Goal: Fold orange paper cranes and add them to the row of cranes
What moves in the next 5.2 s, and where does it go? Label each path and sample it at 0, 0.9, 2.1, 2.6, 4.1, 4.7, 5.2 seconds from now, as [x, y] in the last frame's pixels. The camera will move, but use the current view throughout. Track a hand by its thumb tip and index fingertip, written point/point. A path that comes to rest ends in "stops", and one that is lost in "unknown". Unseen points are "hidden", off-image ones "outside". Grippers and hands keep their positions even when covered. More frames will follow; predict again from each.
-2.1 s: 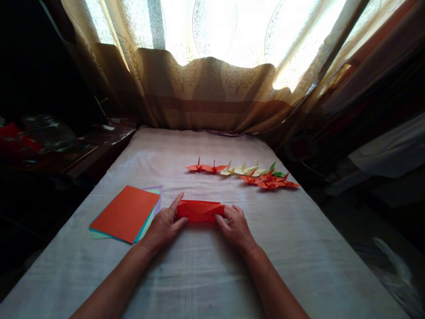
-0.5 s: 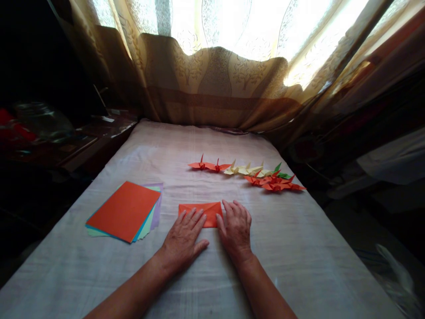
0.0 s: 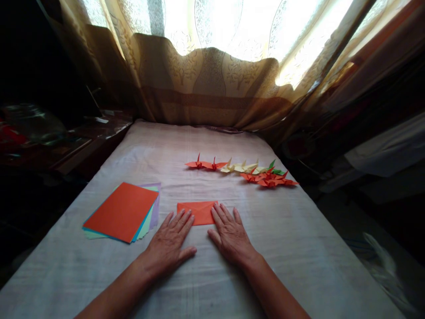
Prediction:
left hand: [195, 249]/[196, 219] [182, 243]/[182, 223] [178, 229]/[182, 218] [190, 222]/[188, 218] [185, 211]/[187, 200] [186, 219]/[192, 218] [186, 218]/[191, 217]
right hand: [207, 230]/[208, 210] [215, 241]/[213, 219] [218, 229]/[209, 214] [213, 221]/[208, 216] [208, 203]/[217, 182] [211, 204]/[208, 189] [206, 216]/[199, 213]

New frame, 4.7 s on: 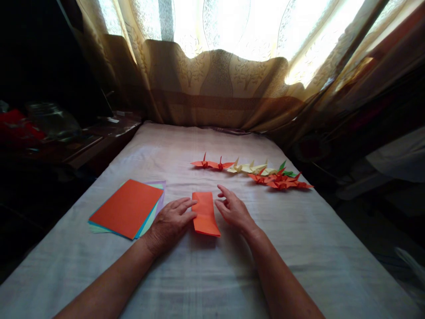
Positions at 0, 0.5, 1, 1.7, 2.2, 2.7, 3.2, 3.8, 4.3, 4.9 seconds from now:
orange origami paper: [205, 214] [203, 208] stops
left hand: [190, 219]/[197, 219] [191, 218]/[196, 217] [192, 218]/[196, 203] [203, 233]/[205, 212] [203, 233]/[206, 213] [203, 233]/[206, 212] [203, 234]/[206, 214] [198, 241]/[206, 218] [190, 244]/[196, 223] [192, 221]/[196, 212]
right hand: [218, 205]/[215, 189] [212, 217]/[205, 214] [207, 208]/[208, 214] [210, 210]/[210, 203] [211, 209]/[209, 199] [210, 208]/[209, 201] [209, 211]/[209, 200] [213, 216]/[209, 202] stops

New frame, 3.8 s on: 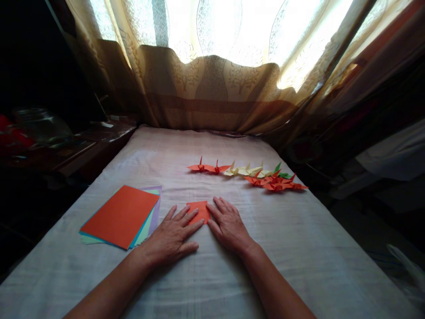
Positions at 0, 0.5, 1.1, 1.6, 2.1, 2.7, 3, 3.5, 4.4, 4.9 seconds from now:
orange origami paper: [199, 211] [198, 212] [199, 212] [197, 213] [199, 215] [197, 215] [199, 215] [193, 210] [190, 208] [190, 208]
left hand: [196, 247]/[204, 222] [187, 250]/[193, 228] [189, 226]/[194, 216] [189, 226]/[190, 205] [187, 220]/[194, 208] [185, 216]/[189, 208] [183, 214]/[186, 199] [178, 209]/[178, 195] [188, 225]/[192, 225] [189, 225]/[196, 218]
right hand: [210, 220]/[206, 206] [210, 220]/[206, 205] [210, 218]/[207, 205] [205, 223]/[202, 213] [205, 222]/[203, 208] [205, 222]/[202, 210] [208, 216]/[203, 200] [212, 213]/[207, 215] [206, 219]/[204, 221] [205, 210]/[209, 215]

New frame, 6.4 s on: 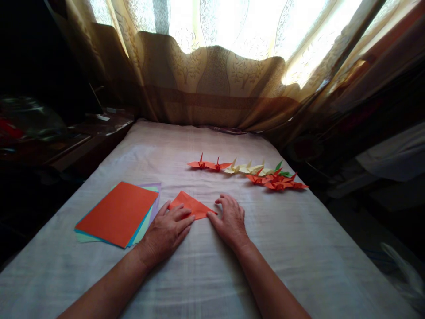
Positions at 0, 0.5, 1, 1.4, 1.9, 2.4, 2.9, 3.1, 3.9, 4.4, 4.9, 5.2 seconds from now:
orange origami paper: [191, 206] [190, 207] [185, 206] [188, 207] [190, 204] [196, 212] [199, 211] [197, 211] [193, 206] stops
left hand: [188, 226]/[195, 219] [181, 234]/[188, 225] [182, 232]/[189, 224] [181, 232]/[188, 224] [193, 220]/[192, 217] [188, 201]/[184, 195] [187, 214]/[191, 212] [184, 213]/[188, 209] [185, 215]/[191, 212] [189, 214]/[190, 213] [189, 214]/[193, 211] [190, 216]/[195, 215]
right hand: [210, 212]/[214, 204] [219, 210]/[214, 205] [192, 233]/[190, 212] [207, 219]/[203, 209] [211, 209]/[208, 212] [211, 212]/[215, 191] [213, 211]/[208, 204] [216, 221]/[202, 211] [204, 206]/[204, 210] [202, 204]/[204, 208] stops

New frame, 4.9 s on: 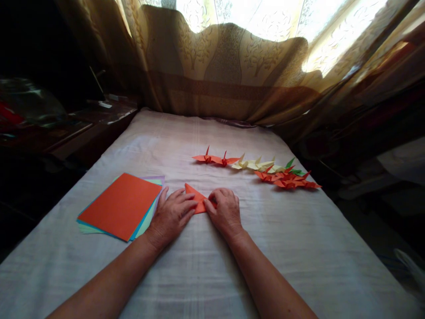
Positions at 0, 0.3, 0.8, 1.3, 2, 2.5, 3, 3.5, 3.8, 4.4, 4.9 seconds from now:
orange origami paper: [197, 200] [197, 199] [200, 201] [199, 201] [199, 198] [198, 200] [201, 201] [203, 204] [203, 204] [206, 200] [201, 200]
left hand: [193, 210]/[198, 207] [195, 212]/[200, 211] [192, 212]/[198, 211] [188, 213]/[195, 210] [205, 238]/[205, 209] [193, 214]/[198, 212] [193, 213]/[196, 212] [191, 211]/[194, 198] [191, 208]/[192, 193] [198, 209]/[197, 204] [200, 206]/[195, 204]
right hand: [207, 200]/[209, 202] [205, 202]/[209, 201] [217, 205]/[220, 199] [219, 204]/[221, 199] [218, 205]/[220, 199] [210, 207]/[207, 201] [211, 205]/[211, 203] [213, 206]/[213, 198] [211, 206]/[209, 197] [206, 206]/[206, 195] [200, 211]/[201, 197]

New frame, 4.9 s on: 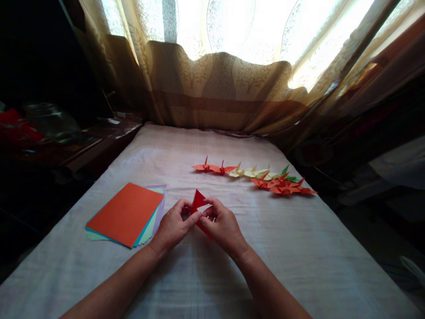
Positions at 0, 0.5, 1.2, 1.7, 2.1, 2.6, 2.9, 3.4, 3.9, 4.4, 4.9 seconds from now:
orange origami paper: [200, 206] [200, 209] [203, 215] [204, 221] [206, 225] [207, 229] stops
left hand: [200, 212]/[194, 210] [198, 211]/[195, 210] [200, 214]/[197, 211] [200, 220]/[199, 212] [199, 226]/[202, 210] [196, 232]/[202, 220] [195, 228]/[199, 223] [196, 228]/[203, 220] [198, 231]/[204, 216] [194, 233]/[202, 216] [197, 238]/[198, 222]
right hand: [199, 216]/[201, 203] [198, 216]/[203, 195] [207, 212]/[206, 197] [209, 215]/[204, 199] [211, 216]/[203, 212] [213, 222]/[204, 219] [216, 219]/[204, 221] [209, 226]/[202, 222] [219, 230]/[214, 216] [217, 263]/[208, 237] [217, 251]/[211, 236]

